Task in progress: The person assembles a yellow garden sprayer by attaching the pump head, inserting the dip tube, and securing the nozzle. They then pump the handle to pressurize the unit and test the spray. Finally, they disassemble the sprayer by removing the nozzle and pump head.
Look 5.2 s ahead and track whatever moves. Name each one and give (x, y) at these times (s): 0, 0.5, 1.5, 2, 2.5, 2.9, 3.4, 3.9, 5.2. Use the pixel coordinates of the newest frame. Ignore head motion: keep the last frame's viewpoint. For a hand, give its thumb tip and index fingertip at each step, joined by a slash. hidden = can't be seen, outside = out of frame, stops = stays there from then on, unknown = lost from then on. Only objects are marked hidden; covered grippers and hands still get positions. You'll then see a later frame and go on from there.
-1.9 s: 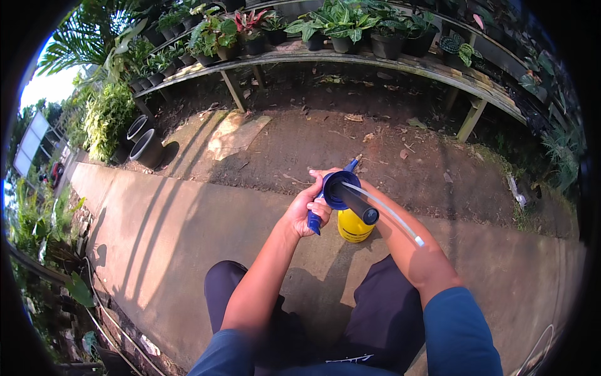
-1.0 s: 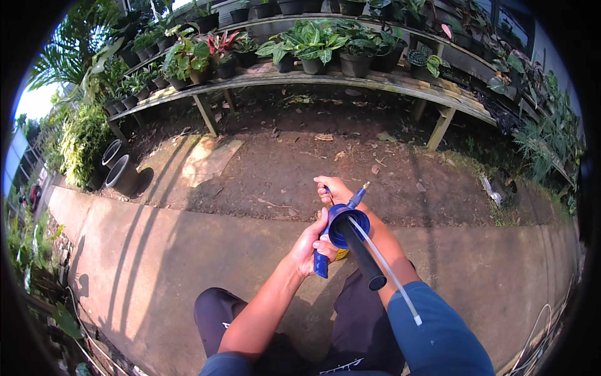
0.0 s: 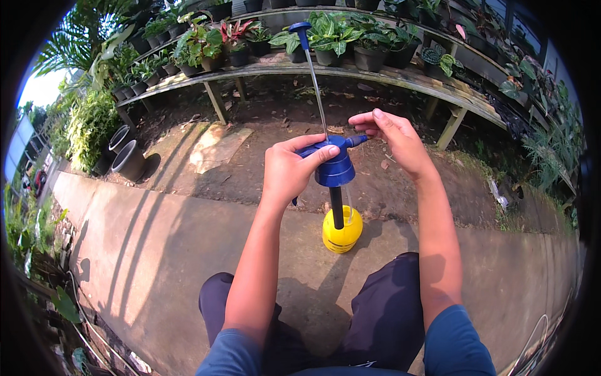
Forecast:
blue sprayer pump head: (332, 162) (353, 148) (355, 153) (353, 181) (346, 210) stops
left hand: (335, 151)/(321, 141) (363, 139)/(346, 126) (364, 144)/(347, 131) (363, 182)/(350, 163) (347, 217)/(341, 195) (336, 209)/(330, 179) (314, 224)/(307, 211) (323, 228)/(317, 208) (302, 221)/(298, 207)
right hand: (373, 111)/(354, 117) (380, 131)/(377, 124) (373, 142)/(375, 131) (372, 174)/(375, 164) (364, 210)/(362, 200) (357, 223)/(363, 221) (373, 233)/(373, 219) (366, 211)/(359, 195) (353, 244)/(356, 241)

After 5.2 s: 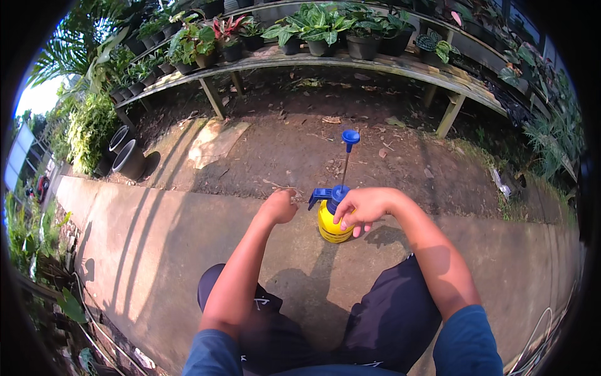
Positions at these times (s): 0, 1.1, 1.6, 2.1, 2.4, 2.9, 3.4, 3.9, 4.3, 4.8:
left hand: (297, 207)/(293, 194) (301, 226)/(294, 215) (341, 240)/(318, 204) (344, 231)/(318, 200) (348, 215)/(331, 184) (346, 216)/(334, 190) (351, 211)/(337, 185) (346, 221)/(332, 195) (349, 218)/(333, 192) (352, 221)/(338, 194)
right hand: (346, 229)/(350, 226) (331, 187)/(352, 187) (356, 199)/(362, 183) (343, 205)/(356, 190) (316, 145)/(321, 121) (324, 164)/(335, 177) (333, 128)/(343, 155) (312, 140)/(317, 141) (323, 169)/(329, 184) (349, 96)/(346, 131)

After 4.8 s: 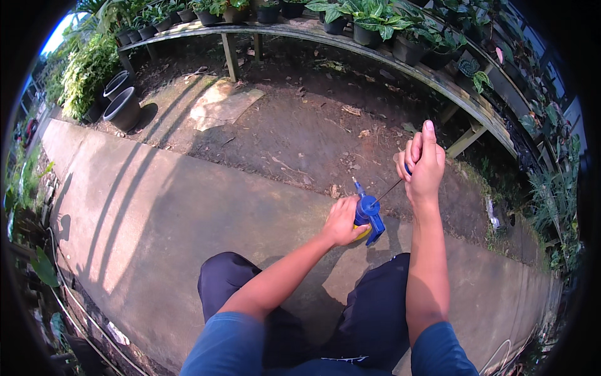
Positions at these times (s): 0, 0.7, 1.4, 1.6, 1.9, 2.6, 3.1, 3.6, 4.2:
blue sprayer pump head: (367, 210) (360, 214) (367, 211) (366, 210) (363, 219) (354, 223) (365, 228) (356, 224) (337, 217)
yellow sprayer bottle: (362, 231) (361, 233) (359, 234) (360, 231) (357, 236) (352, 249) (351, 247) (352, 246) (345, 236)
left hand: (366, 229)/(358, 198) (364, 227)/(354, 199) (362, 228)/(354, 198) (361, 229)/(352, 199) (363, 229)/(357, 200) (359, 230)/(353, 203) (357, 234)/(353, 213) (360, 231)/(354, 209) (349, 223)/(334, 212)
right hand: (426, 121)/(408, 152) (359, 174)/(366, 169) (413, 114)/(393, 138) (364, 136)/(374, 132) (343, 175)/(360, 162) (369, 167)/(356, 197) (407, 132)/(396, 159) (346, 170)/(362, 165) (351, 210)/(352, 227)

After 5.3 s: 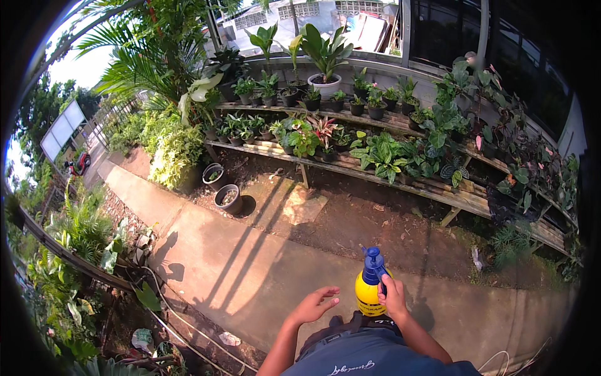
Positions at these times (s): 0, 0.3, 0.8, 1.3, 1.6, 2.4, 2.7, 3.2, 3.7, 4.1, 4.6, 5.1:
blue sprayer pump head: (374, 266) (366, 215) (349, 179) (337, 181) (333, 183) (275, 161) (270, 156) (272, 153) (278, 144) (282, 133) (291, 149) (295, 168)
yellow sprayer bottle: (370, 294) (357, 249) (335, 207) (325, 196) (322, 197) (270, 170) (273, 159) (275, 159) (278, 165) (280, 165) (283, 172) (287, 175)
left hand: (338, 299)/(338, 289) (330, 301)/(333, 290) (278, 270)/(278, 266) (288, 216)/(289, 215) (296, 210)/(301, 210) (275, 172)/(279, 158) (273, 167)/(277, 153) (276, 158)/(276, 151) (288, 158)/(288, 151) (298, 159)/(296, 154) (301, 170)/(302, 163) (303, 172)/(305, 165)
right hand: (386, 275)/(381, 292) (383, 224)/(374, 240) (354, 187)/(347, 196) (343, 192)/(338, 200) (335, 194)/(330, 202) (273, 167)/(270, 174) (266, 159)/(265, 166) (259, 145)/(271, 141) (272, 121)/(279, 130) (285, 83)/(290, 98) (273, 126)/(277, 118) (275, 148)/(278, 144)

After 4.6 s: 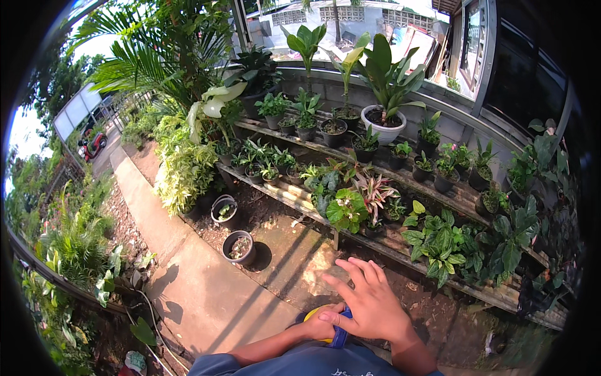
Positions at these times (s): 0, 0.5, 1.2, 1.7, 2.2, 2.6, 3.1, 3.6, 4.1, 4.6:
blue sprayer pump head: (343, 321) (341, 340) (344, 318) (350, 320) (348, 326) (342, 335) (341, 338) (341, 324) (341, 326) (335, 332)
yellow sprayer bottle: (319, 322) (324, 327) (331, 333) (334, 336) (324, 324) (322, 327) (318, 325) (334, 338) (336, 336) (320, 320)
left hand: (348, 331)/(350, 311) (349, 332)/(353, 311) (349, 326)/(349, 311) (353, 328)/(350, 311) (354, 334)/(354, 316) (350, 334)/(353, 316) (348, 333)/(350, 314) (349, 331)/(345, 315) (347, 332)/(343, 316) (342, 338)/(340, 323)
right hand: (322, 317)/(331, 278) (316, 320)/(321, 298) (343, 298)/(351, 318) (385, 294)/(383, 316) (336, 305)/(350, 278) (312, 306)/(331, 260) (315, 308)/(326, 289) (351, 308)/(354, 326) (409, 304)/(382, 319) (305, 326)/(310, 288)

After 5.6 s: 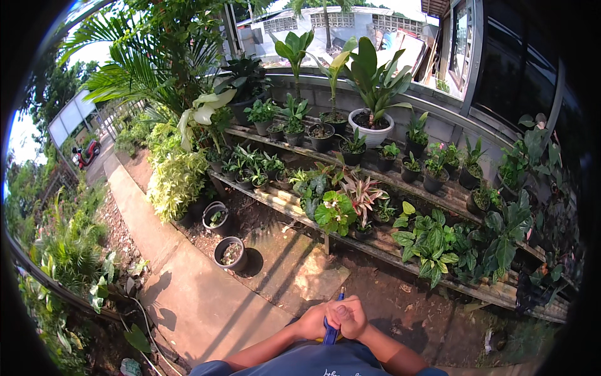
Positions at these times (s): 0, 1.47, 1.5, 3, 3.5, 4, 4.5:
blue sprayer pump head: (332, 324) (329, 301) (327, 299) (365, 310) (361, 320) (355, 321) (351, 317)
yellow sprayer bottle: hidden (323, 324) (323, 322) (350, 323) (357, 329) (350, 328) (347, 324)
left hand: (338, 329)/(340, 315) (339, 316)/(334, 297) (338, 312)/(332, 293) (341, 312)/(353, 291) (380, 298)/(367, 300) (347, 290)/(355, 293) (342, 287)/(349, 286)
right hand: (336, 308)/(340, 324) (341, 309)/(343, 306) (342, 310)/(343, 312) (366, 327)/(356, 335) (362, 337)/(354, 343) (357, 342)/(350, 349) (353, 338)/(346, 345)

